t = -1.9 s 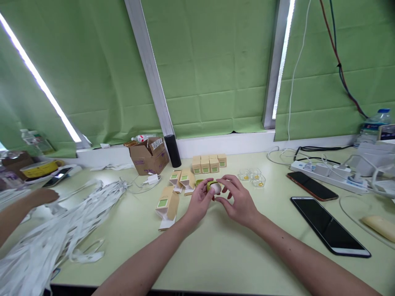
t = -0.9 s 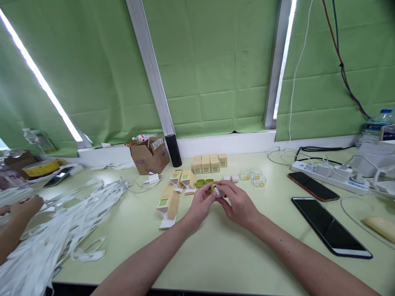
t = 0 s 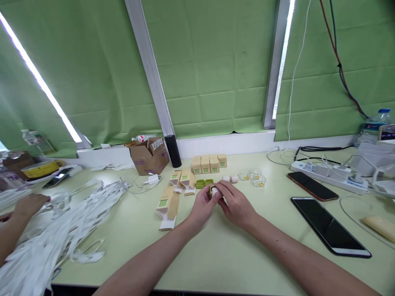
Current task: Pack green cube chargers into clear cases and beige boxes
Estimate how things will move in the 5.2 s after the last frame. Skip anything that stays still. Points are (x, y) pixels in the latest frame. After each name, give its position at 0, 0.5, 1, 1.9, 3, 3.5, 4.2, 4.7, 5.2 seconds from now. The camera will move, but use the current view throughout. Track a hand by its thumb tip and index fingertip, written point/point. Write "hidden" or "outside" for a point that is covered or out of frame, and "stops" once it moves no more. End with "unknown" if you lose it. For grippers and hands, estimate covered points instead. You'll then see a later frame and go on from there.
green cube charger top: (212, 190) (212, 190) (213, 189) (217, 193) (207, 179) (207, 178) (206, 178) (208, 179) (201, 177)
white cylindrical insert: (215, 192) (215, 191) (214, 190) hidden (210, 184) (210, 183) (209, 182) (211, 184) (205, 180)
clear plastic case: (259, 182) (259, 182) (259, 182) (259, 182) hidden (217, 195) (218, 193) (221, 189) (223, 183)
left hand: (221, 192)/(221, 187) (220, 192)/(221, 189) (213, 189)/(221, 189) (210, 194)/(219, 187) (208, 182)/(206, 180) (207, 181)/(205, 178) (205, 180)/(207, 182) (206, 182)/(210, 184) (201, 180)/(204, 181)
right hand: (220, 196)/(212, 185) (219, 195)/(212, 185) (219, 195)/(218, 182) (221, 185)/(223, 184) (252, 190)/(247, 191) (226, 200)/(218, 200) (219, 196)/(218, 186) (216, 195)/(217, 179) (230, 180)/(221, 178)

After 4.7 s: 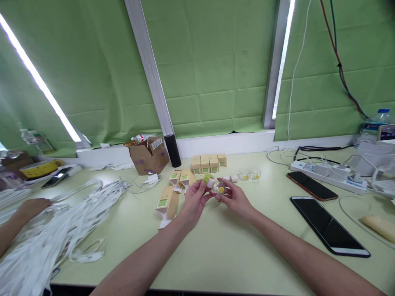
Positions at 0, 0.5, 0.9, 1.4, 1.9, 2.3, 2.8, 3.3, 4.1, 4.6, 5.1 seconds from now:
green cube charger top: (207, 178) (201, 177) (202, 179) (207, 179) (211, 182) (213, 185) (214, 186) stops
white cylindrical insert: (210, 183) (205, 180) (207, 181) (210, 184) (214, 187) (216, 190) hidden hidden hidden hidden hidden
left hand: (206, 182)/(209, 183) (201, 179)/(203, 181) (203, 181)/(203, 180) (206, 184)/(205, 183) (211, 186)/(213, 184) (213, 189)/(213, 183) stops
right hand: (216, 194)/(217, 179) (229, 179)/(220, 178) (221, 190)/(223, 173) (218, 194)/(221, 179) (218, 192)/(218, 182) (218, 193)/(219, 186) (218, 193)/(219, 187) (219, 193)/(219, 187) (226, 183)/(222, 182) (223, 188)/(220, 180) (219, 191)/(220, 180)

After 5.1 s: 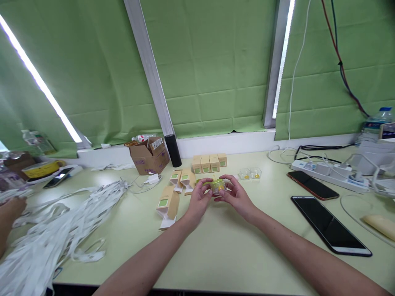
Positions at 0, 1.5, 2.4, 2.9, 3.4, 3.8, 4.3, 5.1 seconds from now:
green cube charger top: (217, 185) (221, 179) (217, 186) (215, 187) (217, 190) (219, 191) (218, 194) (219, 197)
clear plastic case: (219, 191) (224, 186) (222, 189) (220, 191) (218, 196) (219, 198) (218, 201) (219, 203)
beige box with green label: (168, 204) (168, 204) (168, 204) (168, 204) (168, 204) (168, 204) (168, 204) (174, 198)
left hand: (216, 190)/(212, 182) (214, 189)/(213, 179) (220, 192)/(215, 183) (218, 191)/(214, 181) (219, 194)/(216, 186) (216, 197)/(214, 185) (185, 171)/(188, 178) (174, 202)/(171, 190)
right hand: (220, 190)/(220, 179) (229, 181)/(222, 181) (216, 195)/(221, 181) (220, 196)/(218, 180) (219, 197)/(218, 187) (221, 201)/(221, 187) (225, 206)/(219, 188) (224, 194)/(224, 172)

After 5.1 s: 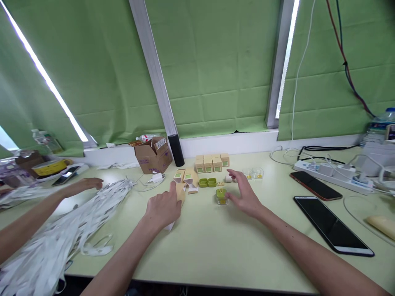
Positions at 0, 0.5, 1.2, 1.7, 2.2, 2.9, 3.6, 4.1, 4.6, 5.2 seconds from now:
beige box with green label: (178, 196) (221, 171) (225, 190) (220, 193) (209, 174) (216, 180) (219, 178) stops
left hand: (178, 200)/(175, 188) (220, 183)/(214, 171) (210, 189)/(218, 176) (210, 192)/(214, 192) (209, 183)/(207, 174) (212, 181)/(207, 173) (217, 192)/(216, 180) (215, 187)/(215, 177) (215, 188)/(216, 177) (221, 203)/(215, 173)
right hand: (226, 192)/(227, 172) (222, 186)/(224, 176) (230, 194)/(226, 178) (231, 195)/(228, 182) (226, 197)/(227, 177) (223, 195)/(221, 178) (227, 192)/(224, 176) stops

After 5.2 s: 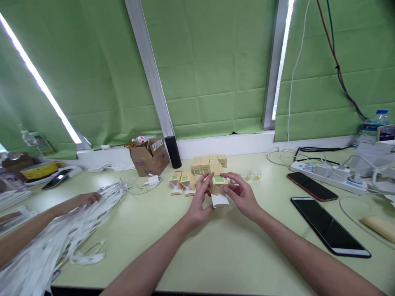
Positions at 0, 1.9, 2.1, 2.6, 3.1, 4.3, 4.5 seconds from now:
beige box with green label: (218, 183) (215, 182) (215, 182) (215, 182) (214, 180) (200, 175) (197, 176)
left hand: (219, 206)/(213, 175) (214, 194)/(210, 181) (215, 196)/(210, 180) (216, 192)/(210, 181) (214, 191)/(210, 182) (203, 183)/(192, 173) (198, 180)/(193, 173)
right hand: (224, 187)/(221, 176) (219, 197)/(218, 181) (220, 196)/(218, 180) (221, 193)/(218, 181) (222, 192)/(219, 176) (219, 208)/(208, 196) (223, 199)/(215, 189)

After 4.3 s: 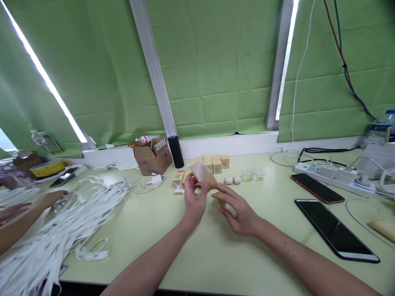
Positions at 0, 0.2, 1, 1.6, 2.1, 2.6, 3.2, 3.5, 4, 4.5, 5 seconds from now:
green cube charger top: (222, 201) (221, 196) (229, 189) (229, 191) (229, 191) (233, 177) (225, 182) (228, 182) (225, 190) (222, 195) (221, 198)
clear plastic case: (222, 205) (222, 203) (229, 196) (229, 197) (229, 196) (228, 179) (220, 186) (224, 186) (221, 195) (219, 199) hidden
beige box with green label: (203, 175) (200, 175) (216, 193) (217, 195) (216, 196) (217, 198) (221, 202) (222, 202) (222, 204) stops
left hand: (206, 183)/(195, 173) (201, 180)/(196, 173) (213, 200)/(212, 185) (212, 189)/(213, 185) (211, 188)/(212, 180) (210, 190)/(213, 180) (216, 191)/(219, 181) (211, 194)/(217, 182) (210, 197)/(217, 182) stops
right hand: (222, 208)/(211, 196) (226, 200)/(218, 189) (233, 197)/(229, 184) (234, 198)/(229, 184) (234, 198)/(229, 185) (235, 178)/(240, 172) (227, 187)/(231, 174) (228, 186)/(232, 176) (226, 197)/(225, 189) (225, 199)/(223, 195) (225, 194)/(222, 197)

